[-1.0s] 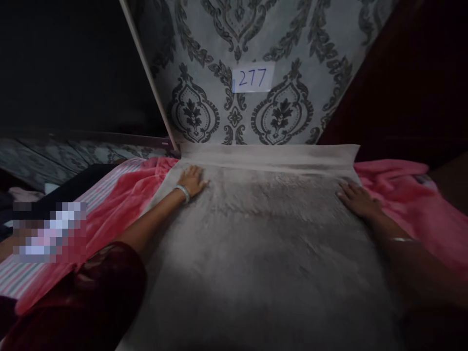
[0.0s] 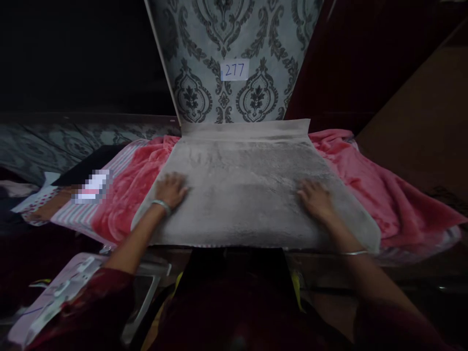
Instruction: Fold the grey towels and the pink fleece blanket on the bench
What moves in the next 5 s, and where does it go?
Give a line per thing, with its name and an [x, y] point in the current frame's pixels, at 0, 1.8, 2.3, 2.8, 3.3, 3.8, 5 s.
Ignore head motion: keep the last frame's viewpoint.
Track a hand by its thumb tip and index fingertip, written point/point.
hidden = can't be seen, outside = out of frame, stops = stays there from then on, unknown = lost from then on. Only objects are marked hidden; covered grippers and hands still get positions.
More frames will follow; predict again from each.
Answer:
grey plush towel: [245, 185] [249, 194] [242, 188] [252, 179] stops
left hand: [191, 190]/[189, 178] [135, 223]/[135, 228] [134, 212]/[132, 216] [231, 177]/[231, 165] [283, 177]/[282, 167] [227, 171]/[219, 163] [186, 167]/[178, 165]

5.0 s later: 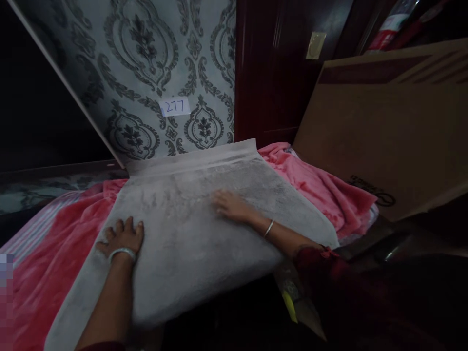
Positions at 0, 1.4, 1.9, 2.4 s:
left hand: [140, 220]/[130, 219] [138, 246]/[130, 234] [111, 252]/[102, 247] unknown
right hand: [218, 213]/[213, 203] [253, 217]/[250, 204] [262, 217]/[256, 204] [276, 187]/[278, 181]

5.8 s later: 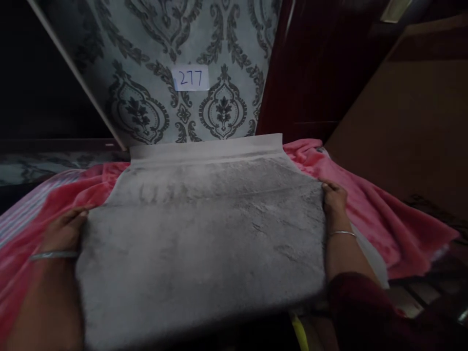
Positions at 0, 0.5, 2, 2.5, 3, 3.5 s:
grey plush towel: [208, 229] [206, 221] [214, 237] [217, 342] [226, 218] [227, 239]
left hand: [91, 211]/[91, 211] [126, 211]/[129, 208] [102, 210]/[106, 212] outside unknown
right hand: [321, 185]/[318, 181] [304, 192]/[294, 181] [306, 187]/[302, 187] outside [435, 96]/[422, 97] [292, 171]/[289, 172]

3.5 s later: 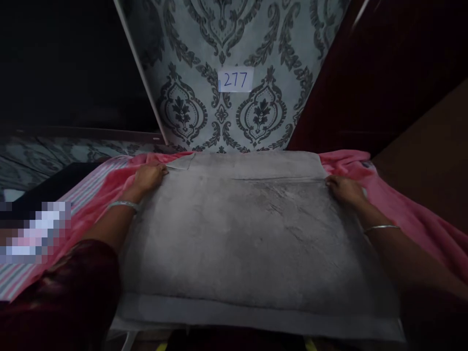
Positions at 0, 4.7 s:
left hand: [166, 172]/[164, 174] [199, 224]/[200, 206]
right hand: [329, 183]/[325, 183] [349, 235]/[350, 212]

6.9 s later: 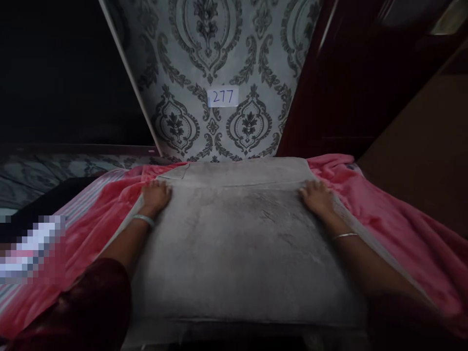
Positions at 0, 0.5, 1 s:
left hand: [175, 187]/[176, 182] [219, 206]/[219, 195] [156, 202]/[155, 195]
right hand: [297, 189]/[298, 184] [258, 201]/[257, 193] [328, 203]/[330, 196]

